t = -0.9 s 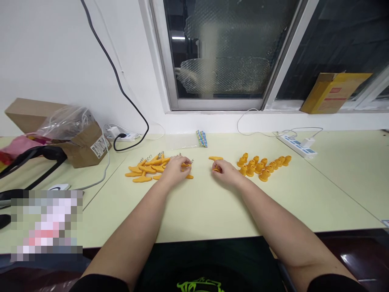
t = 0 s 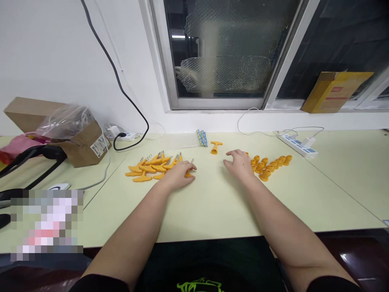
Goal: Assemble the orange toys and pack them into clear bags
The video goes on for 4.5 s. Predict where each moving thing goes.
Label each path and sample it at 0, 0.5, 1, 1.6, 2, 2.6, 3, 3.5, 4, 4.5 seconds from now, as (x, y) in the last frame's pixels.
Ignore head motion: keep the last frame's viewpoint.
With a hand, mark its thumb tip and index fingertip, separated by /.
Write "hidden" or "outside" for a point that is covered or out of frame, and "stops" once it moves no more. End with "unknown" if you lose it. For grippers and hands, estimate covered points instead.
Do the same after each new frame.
orange T-handle corkscrew: (190, 174) (192, 174) (193, 164) (190, 162) (191, 161) (191, 161) (192, 161) (193, 164) (192, 165) (193, 167)
orange bell-shaped sleeve: hidden hidden hidden (231, 153) (219, 163) (219, 162) (219, 162) (215, 165) (211, 167) (211, 173)
left hand: (193, 177)/(196, 172) (196, 180)/(200, 176) (193, 157)/(192, 158) (185, 154)/(183, 153) (186, 153)/(182, 152) (186, 154)/(183, 153) (188, 154)/(185, 153) (190, 155)/(187, 154) (203, 167)/(194, 156) (206, 173)/(196, 165)
right hand: (226, 160)/(227, 155) (242, 159)/(241, 157) (243, 160)/(241, 157) (232, 155)/(232, 151) (216, 166)/(215, 162) (215, 164)/(215, 160) (215, 165)/(214, 161) (211, 168)/(213, 163) (209, 170)/(210, 165) (206, 168)/(208, 171)

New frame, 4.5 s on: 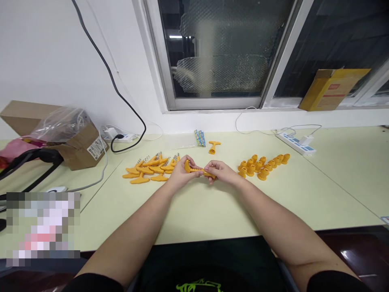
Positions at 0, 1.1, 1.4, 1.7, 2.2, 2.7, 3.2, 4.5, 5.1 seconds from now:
orange T-handle corkscrew: (190, 168) (189, 167) (190, 169) (188, 166) (225, 158) (225, 157) (221, 149) (221, 146) (221, 146)
orange bell-shaped sleeve: (208, 174) (207, 170) (209, 173) (206, 168) (226, 161) (223, 165) (220, 158) (221, 153) (221, 153)
orange T-handle corkscrew: hidden hidden hidden hidden (180, 164) (183, 164) (185, 165) (194, 168) (188, 165)
left hand: (203, 173)/(193, 166) (201, 170)/(190, 166) (202, 173)/(191, 168) (200, 169)/(190, 165) (187, 162)/(185, 162) (183, 168)/(183, 165) (186, 171)/(187, 166) (193, 174)/(198, 171) (185, 159)/(188, 164)
right hand: (204, 169)/(206, 171) (204, 171)/(206, 169) (205, 168)/(205, 173) (208, 165)/(209, 164) (221, 162)/(220, 160) (225, 168)/(221, 168) (220, 169)/(220, 155) (239, 162)/(241, 159) (239, 163)/(243, 161)

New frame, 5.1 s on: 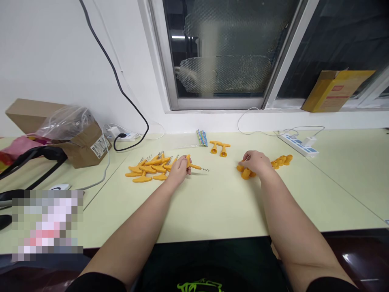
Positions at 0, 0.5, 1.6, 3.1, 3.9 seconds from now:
orange bell-shaped sleeve: hidden (233, 159) (216, 162) (211, 166) (207, 164)
left hand: (187, 159)/(191, 163) (198, 161)/(190, 162) (197, 160)/(188, 161) (204, 168)/(191, 163) (200, 163)/(188, 161)
right hand: (241, 164)/(245, 162) (234, 161)/(236, 158) (216, 166)/(214, 161) (207, 169)/(211, 168) (208, 168)/(210, 162)

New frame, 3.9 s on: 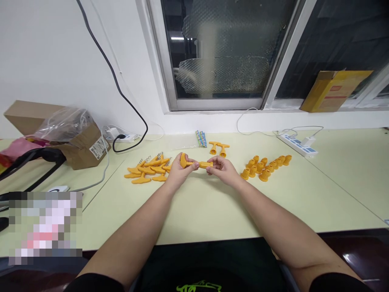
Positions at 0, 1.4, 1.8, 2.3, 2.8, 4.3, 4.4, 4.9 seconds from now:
orange T-handle corkscrew: (187, 162) (188, 164) (235, 146) (233, 151) stops
orange bell-shaped sleeve: (206, 165) (206, 167) (233, 156) (231, 160) (230, 158) stops
orange T-handle corkscrew: hidden hidden hidden (178, 165) (179, 166) (188, 164) (186, 160) (189, 163)
orange bell-shaped sleeve: (245, 174) (245, 174) (245, 174) (245, 174) (245, 174) (245, 174) (245, 174) (229, 174)
left hand: (199, 163)/(188, 162) (198, 164)/(189, 160) (185, 162)/(181, 159) (183, 170)/(182, 167) (184, 173)/(183, 168) (184, 167)/(186, 167) (184, 164)/(186, 164) (191, 161)/(192, 161)
right hand: (207, 168)/(209, 163) (211, 170)/(210, 164) (230, 157)/(229, 154) (233, 164)/(229, 162) (232, 160)/(228, 156) (241, 166)/(242, 161) (242, 167)/(243, 162) (230, 176)/(227, 168)

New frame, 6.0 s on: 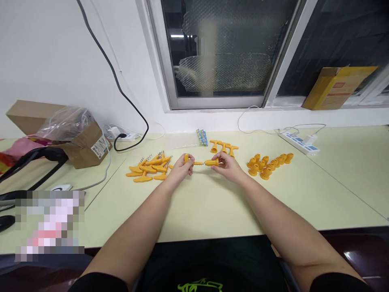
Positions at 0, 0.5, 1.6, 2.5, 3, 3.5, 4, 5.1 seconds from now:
orange T-handle corkscrew: (190, 161) (192, 164) (191, 167) (239, 140) (241, 150) (241, 152) stops
orange bell-shaped sleeve: (212, 163) (209, 167) (210, 174) (238, 151) (238, 156) (237, 161) stops
orange bell-shaped sleeve: hidden hidden hidden hidden hidden hidden (248, 163) (216, 159)
left hand: (196, 158)/(193, 161) (204, 168)/(194, 164) (203, 174)/(193, 169) (185, 167)/(184, 162) (184, 169)/(185, 165) (186, 174)/(190, 165) (187, 155)/(187, 158) (195, 166)/(185, 162)
right hand: (212, 167)/(213, 162) (208, 165)/(212, 167) (205, 168)/(209, 180) (233, 149)/(233, 147) (232, 162)/(232, 163) (238, 156)/(238, 152) (251, 161)/(247, 156) (215, 163)/(215, 157)

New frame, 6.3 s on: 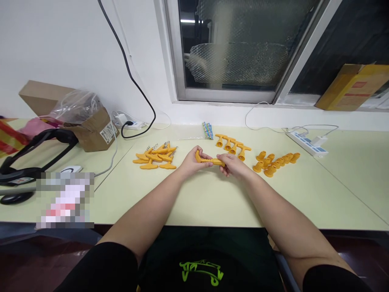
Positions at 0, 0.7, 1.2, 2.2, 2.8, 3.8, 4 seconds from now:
orange T-handle corkscrew: (201, 158) (199, 157) (199, 156) (247, 147) stops
orange bell-shaped sleeve: (218, 162) (215, 162) (213, 157) (242, 156) stops
orange T-handle corkscrew: hidden hidden hidden hidden (175, 152) (193, 151) (192, 152)
orange bell-shaped sleeve: (258, 167) (258, 167) (258, 167) (258, 167) (258, 167) (222, 165) (223, 159)
left hand: (212, 164)/(200, 155) (211, 161)/(199, 156) (208, 156)/(199, 153) (181, 154)/(182, 149) (175, 154)/(178, 152) (196, 147)/(190, 146) (201, 153)/(190, 146)
right hand: (216, 155)/(218, 163) (214, 160)/(215, 159) (216, 156)/(216, 154) (242, 150)/(243, 146) (254, 158)/(261, 158) (222, 171)/(219, 167) (220, 165)/(218, 159)

